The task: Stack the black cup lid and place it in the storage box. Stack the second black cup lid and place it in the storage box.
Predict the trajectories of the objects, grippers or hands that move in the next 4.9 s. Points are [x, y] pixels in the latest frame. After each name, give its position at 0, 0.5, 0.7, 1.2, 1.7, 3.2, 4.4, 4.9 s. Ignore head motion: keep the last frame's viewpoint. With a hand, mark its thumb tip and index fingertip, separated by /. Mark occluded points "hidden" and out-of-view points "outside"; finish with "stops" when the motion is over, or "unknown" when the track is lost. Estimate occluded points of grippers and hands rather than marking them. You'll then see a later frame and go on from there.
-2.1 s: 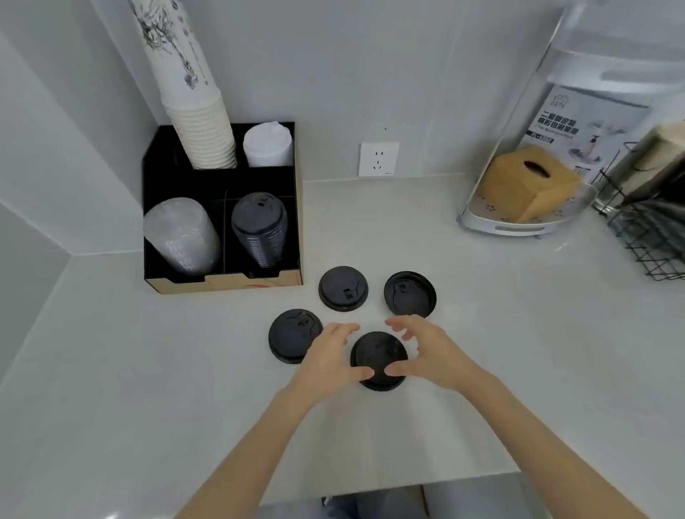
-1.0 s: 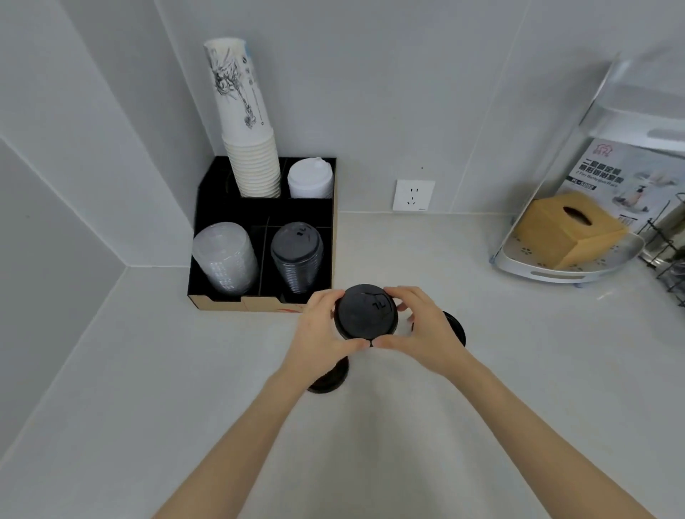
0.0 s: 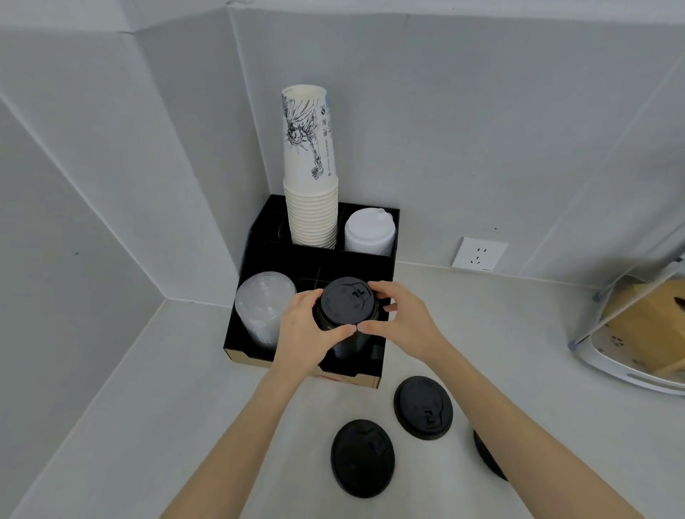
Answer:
black cup lid: [363, 458] [363, 458] [363, 458] [363, 458] [363, 458] [352, 297] [351, 304] [349, 302]
left hand: [354, 325]/[330, 289] [358, 324]/[332, 286] [358, 329]/[332, 290] [357, 341]/[323, 291] [367, 472]/[344, 398] [355, 324]/[330, 278] [355, 328]/[324, 279] [405, 360]/[391, 328]
right hand: [359, 325]/[365, 281] [363, 323]/[371, 280] [362, 326]/[367, 284] [372, 336]/[381, 292] [371, 466]/[376, 405] [358, 326]/[370, 273] [363, 334]/[377, 278] [420, 365]/[427, 334]

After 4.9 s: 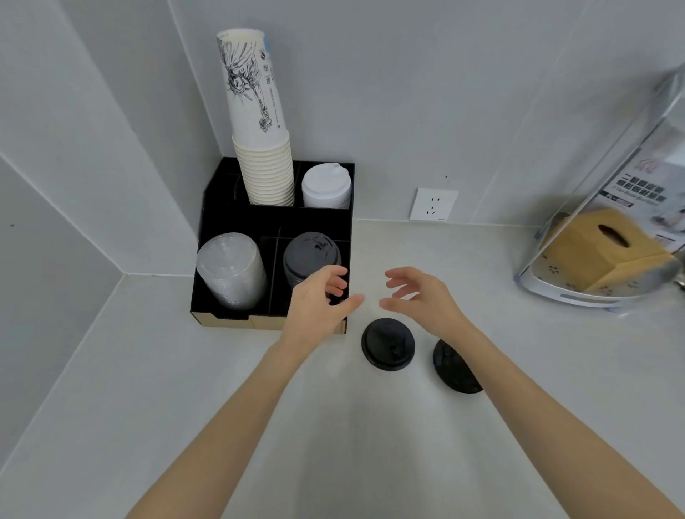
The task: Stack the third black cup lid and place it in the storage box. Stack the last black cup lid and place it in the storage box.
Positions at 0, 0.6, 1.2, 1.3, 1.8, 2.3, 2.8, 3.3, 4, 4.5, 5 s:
black cup lid: [387, 344] [388, 341] [395, 330] [393, 322] [354, 265] [309, 244] [311, 253] stops
black cup lid: [457, 367] [457, 367] [457, 367] [457, 367] [457, 367] [457, 367] [457, 367] [457, 367] [457, 367] [463, 362] [444, 340]
left hand: [363, 296]/[348, 270] [387, 367]/[372, 325] [396, 354]/[384, 313] [395, 347]/[382, 304] [352, 290]/[331, 242] [311, 267]/[289, 225] [311, 273]/[289, 235] [311, 275]/[290, 234] [398, 310]/[384, 281] [439, 355]/[427, 342] [413, 336]/[416, 328]
right hand: [378, 301]/[383, 274] [395, 361]/[393, 317] [399, 358]/[397, 306] [397, 351]/[397, 298] [356, 293]/[364, 238] [305, 269]/[321, 222] [308, 275]/[322, 232] [313, 275]/[324, 229] [423, 301]/[426, 277] [481, 353]/[482, 341] [470, 335]/[457, 324]

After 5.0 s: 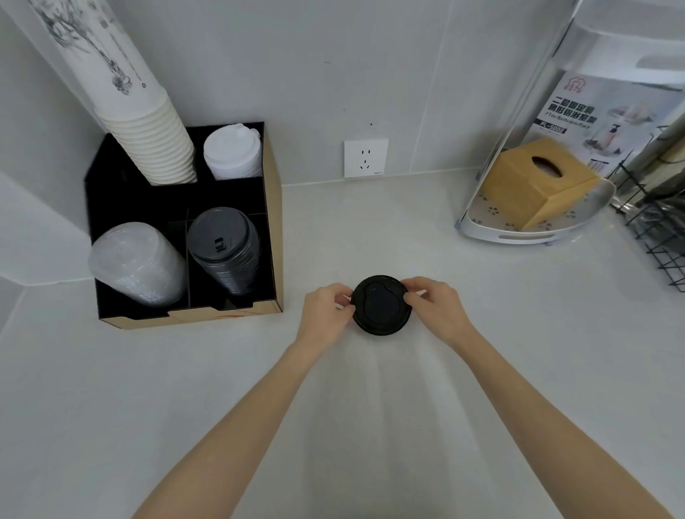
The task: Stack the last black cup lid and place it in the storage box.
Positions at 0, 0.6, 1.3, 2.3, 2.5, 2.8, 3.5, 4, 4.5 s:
black cup lid: [381, 305] [348, 319] [349, 323] [255, 234] [217, 219] [206, 222] [217, 234] stops
left hand: [350, 306]/[354, 296] [314, 334]/[322, 327] [346, 348]/[329, 297] [262, 262]/[233, 212] [228, 248]/[194, 201] [214, 244]/[185, 209] [225, 257]/[196, 220] stops
right hand: [408, 295]/[395, 286] [384, 334]/[369, 322] [356, 350]/[371, 293] [269, 263]/[267, 201] [234, 248]/[231, 183] [220, 245]/[226, 191] [232, 256]/[235, 205] [229, 257]/[236, 200] [230, 249]/[237, 206]

